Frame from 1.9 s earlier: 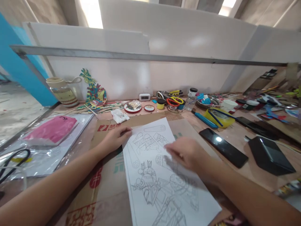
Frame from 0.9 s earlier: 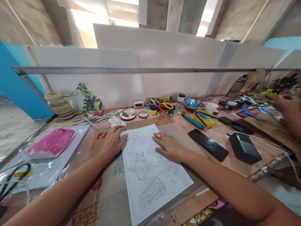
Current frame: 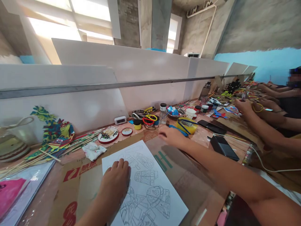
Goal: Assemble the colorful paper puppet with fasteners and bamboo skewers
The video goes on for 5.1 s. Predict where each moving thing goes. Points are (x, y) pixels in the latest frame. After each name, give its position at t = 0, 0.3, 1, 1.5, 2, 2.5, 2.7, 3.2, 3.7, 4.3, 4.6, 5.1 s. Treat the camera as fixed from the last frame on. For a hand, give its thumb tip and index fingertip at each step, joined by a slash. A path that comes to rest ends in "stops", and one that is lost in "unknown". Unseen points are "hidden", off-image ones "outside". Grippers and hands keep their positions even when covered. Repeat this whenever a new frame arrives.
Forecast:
small clear glass jar: (163, 117) (163, 117) (163, 117) (163, 117) (163, 117) (163, 117) (163, 117) (163, 117) (162, 124) (145, 127) (136, 129) (136, 129)
left hand: (124, 168)/(125, 169) (127, 166)/(126, 168) (126, 166)/(126, 167) (126, 164)/(126, 160) (126, 168)/(125, 162) (125, 179)/(125, 174) (132, 177)/(132, 171) (143, 191)/(145, 175) stops
right hand: (160, 136)/(159, 136) (167, 116)/(167, 113) (166, 120)/(166, 120) (146, 134)/(145, 134) (129, 141)/(129, 139) (128, 149)/(130, 145) (127, 148)/(130, 145) (145, 135)/(144, 134) (164, 123)/(165, 121) (149, 126)/(150, 125) (139, 128)/(139, 127) (139, 122)/(137, 119)

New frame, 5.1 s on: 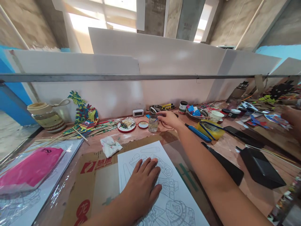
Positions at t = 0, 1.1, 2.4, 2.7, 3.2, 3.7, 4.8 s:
thin blue paintbrush: (155, 111) (166, 107) (160, 116) (163, 113) (162, 113) (162, 111) (161, 117)
right hand: (158, 117)/(156, 114) (168, 104)/(163, 107) (162, 111)/(161, 113) (166, 107)/(162, 111) (163, 108)/(160, 111) (162, 107)/(160, 109) (166, 115)/(163, 111)

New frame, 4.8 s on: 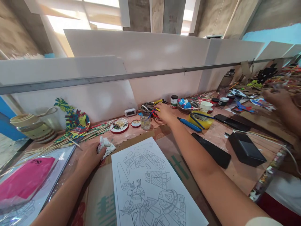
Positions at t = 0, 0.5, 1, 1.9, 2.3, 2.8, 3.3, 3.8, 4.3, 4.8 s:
thin blue paintbrush: (151, 113) (151, 113) (151, 113) (151, 113) (142, 117) (150, 111) (150, 109) (148, 111) (152, 109) (155, 106)
right hand: (157, 112)/(154, 108) (151, 118)/(142, 112) (144, 116)/(143, 114) (162, 124)/(162, 116) (141, 113)/(142, 116) (150, 105)/(149, 110) (151, 102)/(149, 108) (151, 104)/(150, 108) (153, 102)/(152, 108) (159, 96)/(156, 102)

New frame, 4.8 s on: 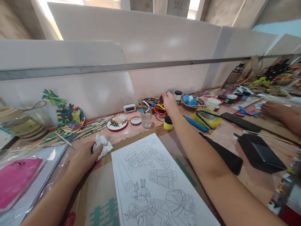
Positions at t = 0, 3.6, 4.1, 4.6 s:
right hand: (163, 90)/(159, 97) (157, 93)/(153, 98) (160, 91)/(157, 95) (157, 93)/(155, 98)

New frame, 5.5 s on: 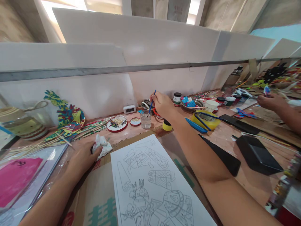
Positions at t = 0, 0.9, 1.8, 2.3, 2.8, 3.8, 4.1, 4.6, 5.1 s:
thin blue paintbrush: (152, 103) (157, 93) (151, 108) (149, 113) stops
right hand: (153, 95)/(151, 101) (166, 76)/(160, 87) (154, 101)/(150, 105) (152, 106)/(148, 110) (149, 106)/(146, 111) stops

